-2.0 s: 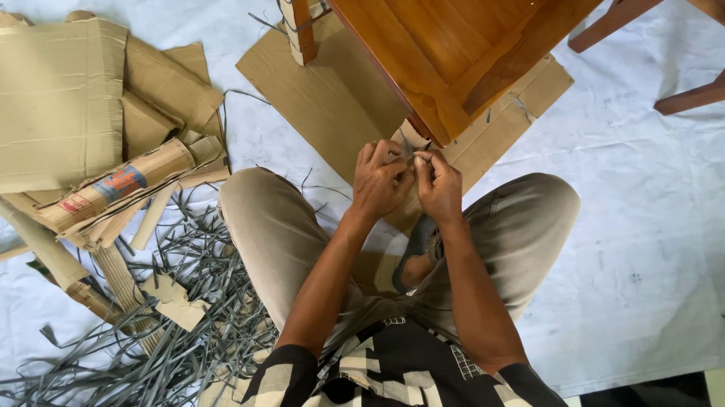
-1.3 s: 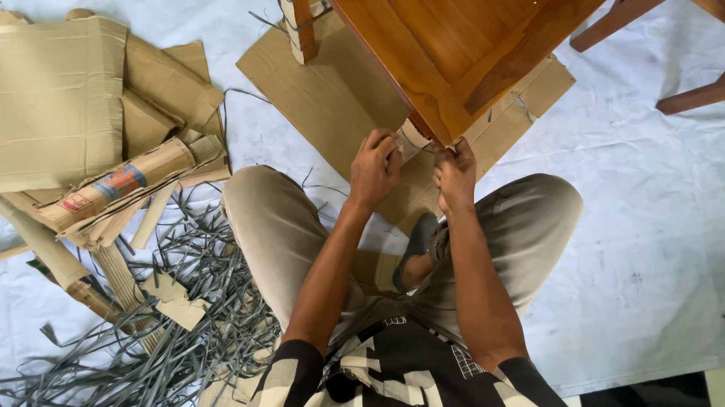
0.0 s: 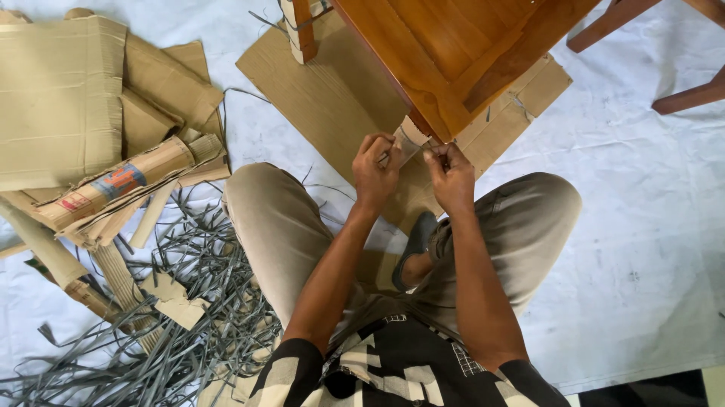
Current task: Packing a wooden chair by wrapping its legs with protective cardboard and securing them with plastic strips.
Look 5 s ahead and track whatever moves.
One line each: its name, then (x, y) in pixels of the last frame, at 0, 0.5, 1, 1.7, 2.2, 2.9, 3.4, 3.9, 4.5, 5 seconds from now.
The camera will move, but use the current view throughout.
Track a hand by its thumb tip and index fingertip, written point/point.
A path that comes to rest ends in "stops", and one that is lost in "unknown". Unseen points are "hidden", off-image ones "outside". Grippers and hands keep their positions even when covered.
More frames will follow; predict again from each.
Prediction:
left hand: (395, 146)/(393, 158) (411, 165)/(409, 175) (414, 161)/(407, 170) (408, 153)/(410, 152) (404, 154)/(408, 154) (413, 165)/(416, 159) (409, 158)/(409, 154) (410, 148)/(410, 146) (419, 149)/(418, 147) (406, 148)/(411, 145)
right hand: (427, 154)/(428, 157) (424, 157)/(420, 155) (416, 160)/(410, 155) (418, 161)/(412, 159) (418, 155)/(424, 155) (418, 164)/(418, 151) (414, 165)/(412, 156) (412, 163)/(415, 158) (413, 167)/(412, 167) (405, 165)/(405, 165)

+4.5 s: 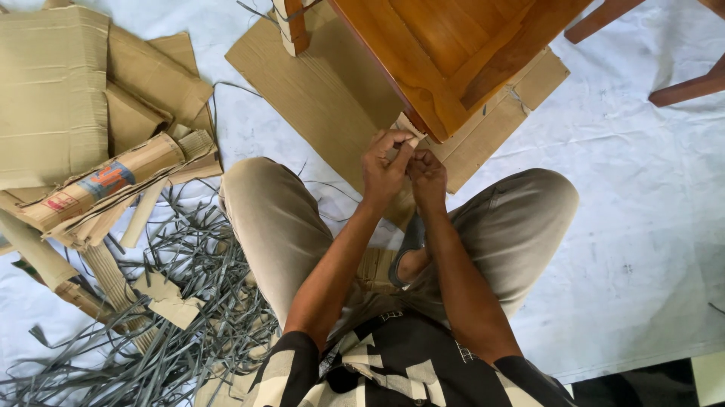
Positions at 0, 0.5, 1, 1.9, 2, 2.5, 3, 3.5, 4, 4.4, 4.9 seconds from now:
gray plastic strip: (412, 138) (408, 136) (392, 129) stops
gray plastic strip: hidden hidden hidden (290, 199) (291, 200) (291, 200) (343, 194) (343, 167) (364, 174) (388, 167) (412, 174)
left hand: (416, 141)/(415, 139) (403, 140)/(407, 138) (366, 139)/(370, 133) (307, 210)/(298, 207) (299, 211)/(291, 201) (287, 205)/(277, 198) (336, 192)/(338, 186) (357, 197)/(357, 194) (360, 168)/(360, 168) (376, 157)/(368, 154) (380, 152)/(372, 116)
right hand: (409, 160)/(409, 159) (402, 158)/(401, 158) (382, 168)/(387, 166) (332, 209)/(330, 204) (332, 210)/(331, 204) (338, 207)/(337, 202) (347, 171)/(344, 179) (352, 172)/(354, 171) (370, 187)/(369, 177) (401, 169)/(401, 170) (424, 135)/(422, 139)

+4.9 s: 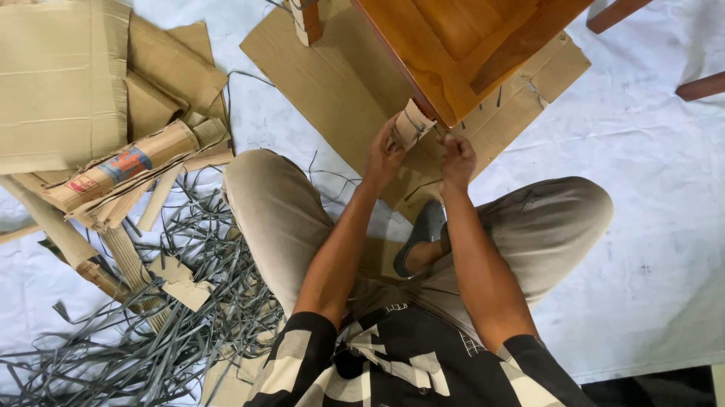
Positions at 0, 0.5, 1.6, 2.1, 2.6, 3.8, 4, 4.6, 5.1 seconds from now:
gray plastic strip: (435, 175) (418, 155) (406, 141) (411, 153) (412, 149) (409, 151) (404, 147) (404, 146) (399, 143)
left hand: (404, 152)/(398, 115) (395, 107)/(407, 104) (398, 138)/(397, 134) (411, 150)/(406, 148) (406, 146)/(403, 143) (409, 159)/(406, 155) (408, 156)/(407, 154) (397, 157)/(397, 156) (387, 150)/(388, 148)
right hand: (450, 136)/(448, 140) (405, 147)/(420, 120) (424, 148)/(432, 133) (421, 154)/(422, 146) (430, 152)/(431, 145) (418, 156)/(418, 152) (405, 149)/(406, 142) stops

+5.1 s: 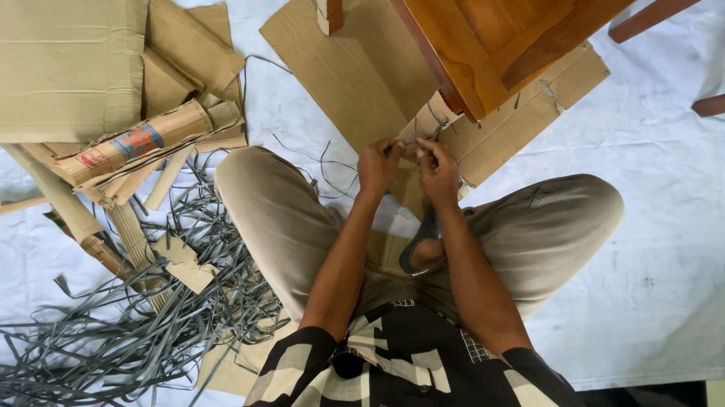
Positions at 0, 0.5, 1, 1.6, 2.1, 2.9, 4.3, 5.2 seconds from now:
left hand: (399, 149)/(399, 146) (401, 163)/(410, 166) (399, 155)/(405, 158) (392, 139)/(405, 135) (414, 136)/(410, 132) (418, 144)/(418, 146) (400, 138)/(399, 141) (409, 155)/(403, 159)
right hand: (418, 153)/(417, 140) (416, 150)/(418, 143) (424, 156)/(415, 141) (422, 159)/(414, 143) (423, 156)/(417, 150) (426, 152)/(425, 146) (443, 144)/(445, 145) (423, 150)/(420, 139)

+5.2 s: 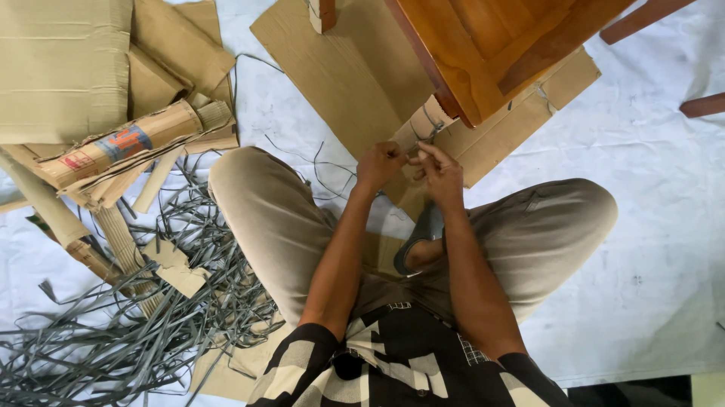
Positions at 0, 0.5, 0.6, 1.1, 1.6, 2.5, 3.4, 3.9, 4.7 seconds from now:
left hand: (405, 159)/(399, 162) (407, 146)/(404, 156) (396, 129)/(404, 140) (410, 145)/(409, 145) (412, 144)/(412, 146) (411, 143)/(412, 147) (409, 144)/(407, 141) (412, 153)/(415, 145) (411, 143)/(408, 147)
right hand: (420, 154)/(417, 143) (416, 151)/(411, 145) (416, 151)/(412, 145) (416, 154)/(414, 151) (417, 150)/(419, 147) (417, 152)/(421, 148) (415, 156)/(411, 147) (416, 157)/(413, 151) (435, 145)/(447, 141)

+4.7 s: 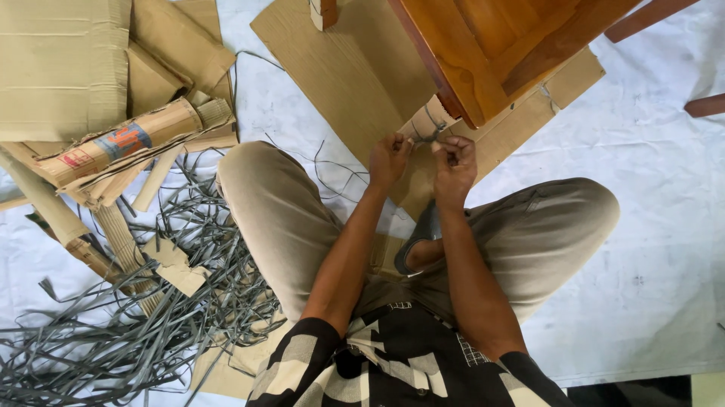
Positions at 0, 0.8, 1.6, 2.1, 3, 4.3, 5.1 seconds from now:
thin gray plastic strip: hidden hidden hidden hidden (287, 194) (283, 191) (295, 179)
left hand: (411, 141)/(408, 145) (421, 147)/(418, 151) (406, 159)/(405, 160) (363, 170)/(362, 169) (286, 200)/(275, 193) (284, 200)/(277, 194) (298, 190)/(294, 182)
right hand: (435, 144)/(447, 140) (446, 139)/(456, 136) (450, 156)/(439, 159) (384, 164)/(380, 169) (323, 201)/(324, 200) (331, 210)/(333, 211) (333, 205)/(334, 203)

